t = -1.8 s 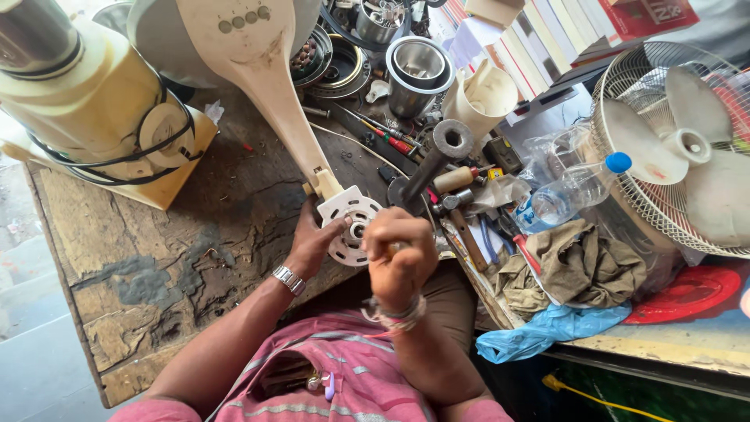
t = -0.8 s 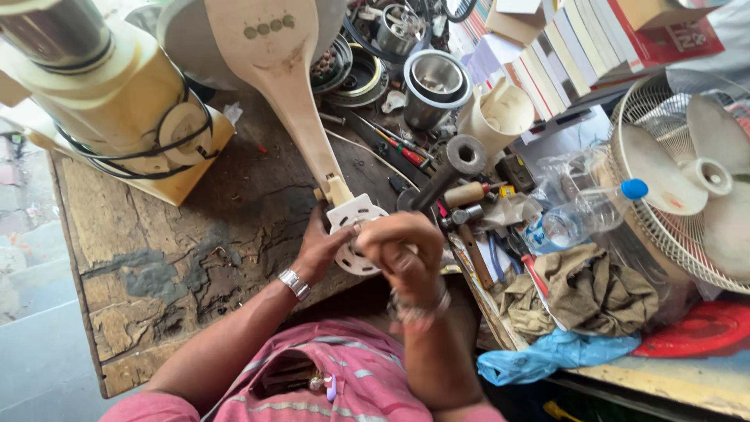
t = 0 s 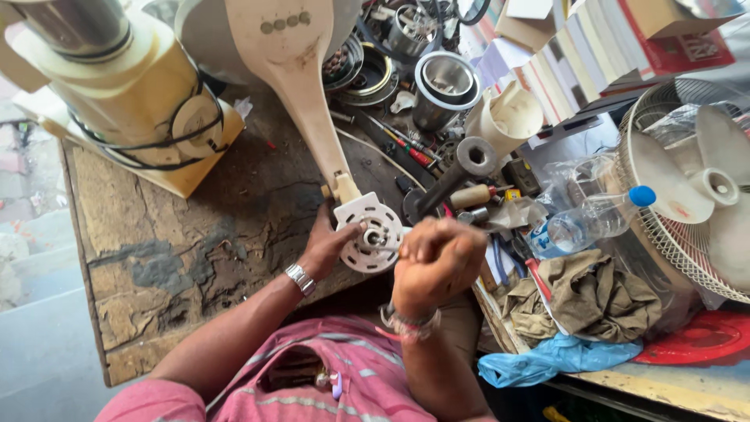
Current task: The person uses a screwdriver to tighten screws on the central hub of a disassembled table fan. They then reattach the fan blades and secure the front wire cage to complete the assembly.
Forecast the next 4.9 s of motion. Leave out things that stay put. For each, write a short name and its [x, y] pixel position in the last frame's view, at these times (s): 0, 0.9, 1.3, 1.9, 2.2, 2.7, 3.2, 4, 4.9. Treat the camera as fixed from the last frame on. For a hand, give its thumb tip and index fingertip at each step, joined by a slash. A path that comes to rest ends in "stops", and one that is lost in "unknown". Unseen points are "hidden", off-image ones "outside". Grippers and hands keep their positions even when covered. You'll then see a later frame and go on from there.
orange-handled screwdriver: [401, 249] [389, 255] [400, 248] [403, 247] [401, 247] [397, 247] [394, 247] [384, 242] hidden
right hand: [465, 248]/[443, 235] [400, 261]/[390, 269] [455, 251]/[431, 227] [461, 240]/[447, 222] [415, 292]/[409, 299] [396, 239]/[391, 250] [451, 249]/[425, 236] [391, 249]/[382, 258] [427, 243]/[401, 258]

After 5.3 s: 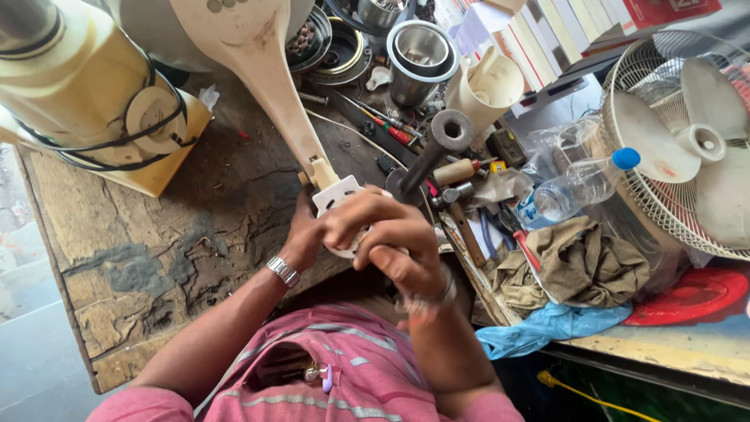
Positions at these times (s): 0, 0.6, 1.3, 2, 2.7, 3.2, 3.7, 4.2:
right hand: [378, 253]/[365, 261] [392, 223]/[373, 234] [379, 246]/[371, 261] [375, 220]/[374, 190] [395, 233]/[390, 218] [392, 239]/[394, 222] [391, 240]/[392, 226] [385, 241]/[391, 215]

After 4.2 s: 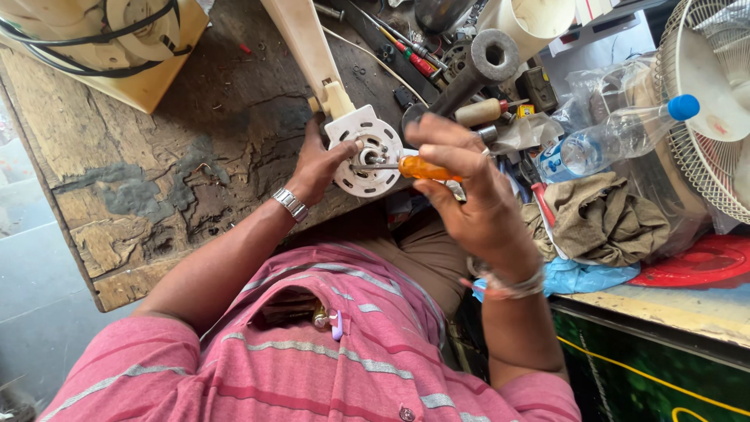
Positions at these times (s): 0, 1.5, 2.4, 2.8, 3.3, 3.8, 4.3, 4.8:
orange-handled screwdriver: [410, 166] [412, 171] [456, 163] [430, 170] [435, 163] [448, 153] [444, 153] [440, 155]
right hand: [417, 186]/[434, 155] [415, 179]/[447, 146] [461, 175]/[512, 143] [435, 192]/[442, 181] [434, 175]/[456, 149] [434, 158]/[480, 123] [436, 162]/[478, 133] [436, 173]/[457, 145]

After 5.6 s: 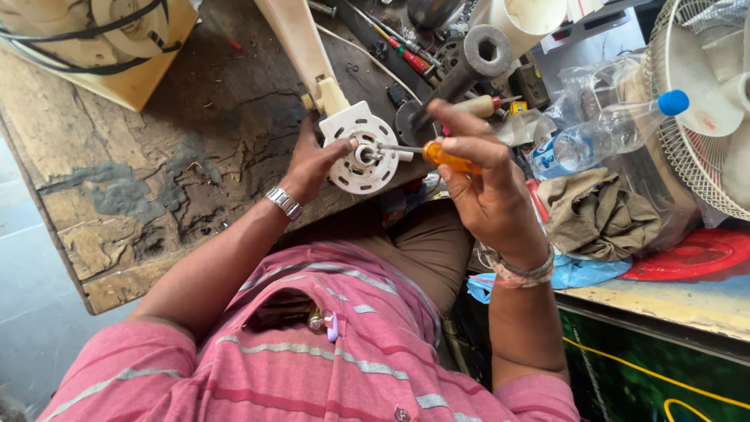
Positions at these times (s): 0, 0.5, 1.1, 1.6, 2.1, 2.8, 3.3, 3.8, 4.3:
right hand: [435, 172]/[455, 149] [438, 161]/[466, 131] [423, 156]/[462, 124] [424, 164]/[462, 127] [435, 164]/[460, 138] [450, 147]/[462, 117] [448, 158]/[462, 134] [444, 157]/[458, 132] [434, 139]/[462, 114]

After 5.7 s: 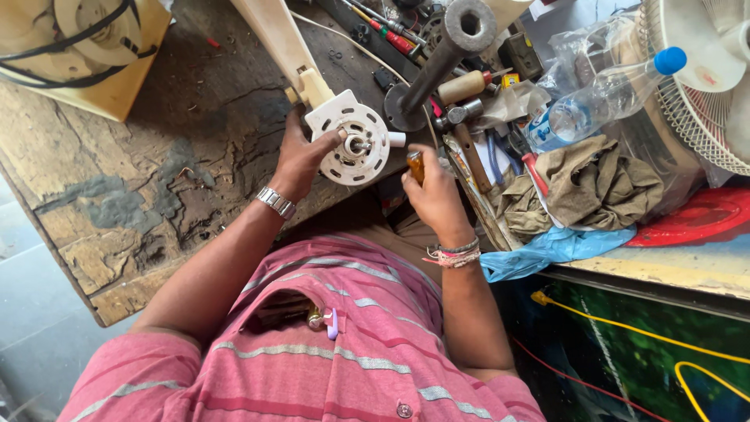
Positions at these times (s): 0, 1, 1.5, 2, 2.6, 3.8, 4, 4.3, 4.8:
orange-handled screwdriver: [416, 170] [454, 180] [427, 173] [501, 206] [394, 183] [406, 190] [402, 196] stops
table fan body with white round motor head: [350, 141] [348, 144] [349, 143] [349, 145] [322, 162] [357, 145] stops
left hand: [342, 134]/[310, 101] [339, 136]/[309, 99] [340, 137]/[308, 100] [338, 139]/[309, 103] [260, 130]/[235, 109] [336, 122]/[328, 124] [336, 121]/[327, 126] [336, 125]/[324, 134] [303, 121]/[295, 123]
right hand: [405, 175]/[415, 149] [463, 203]/[480, 189] [444, 182]/[467, 164] [456, 192]/[517, 161] [365, 181]/[377, 158] [377, 168]/[384, 158] [375, 169]/[382, 169] stops

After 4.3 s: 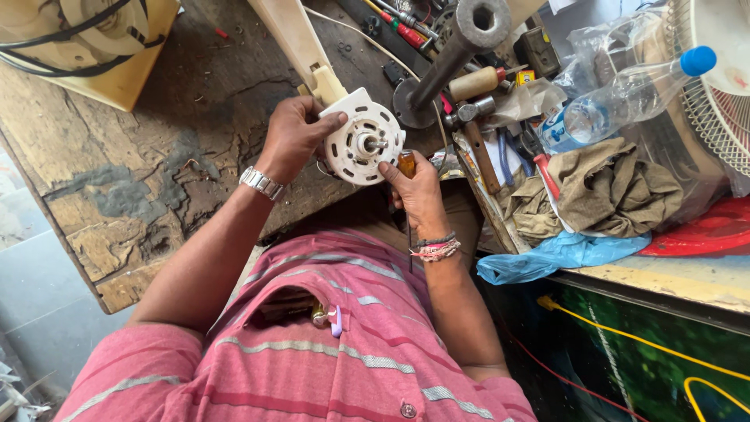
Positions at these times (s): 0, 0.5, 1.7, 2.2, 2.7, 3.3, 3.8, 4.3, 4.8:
left hand: [346, 115]/[333, 123] [313, 109]/[304, 111] [232, 220]/[228, 208] [161, 180]/[161, 190] [201, 210]/[205, 198] [185, 197]/[177, 198] [201, 204]/[204, 204] [171, 189]/[172, 186] [204, 187]/[198, 181]

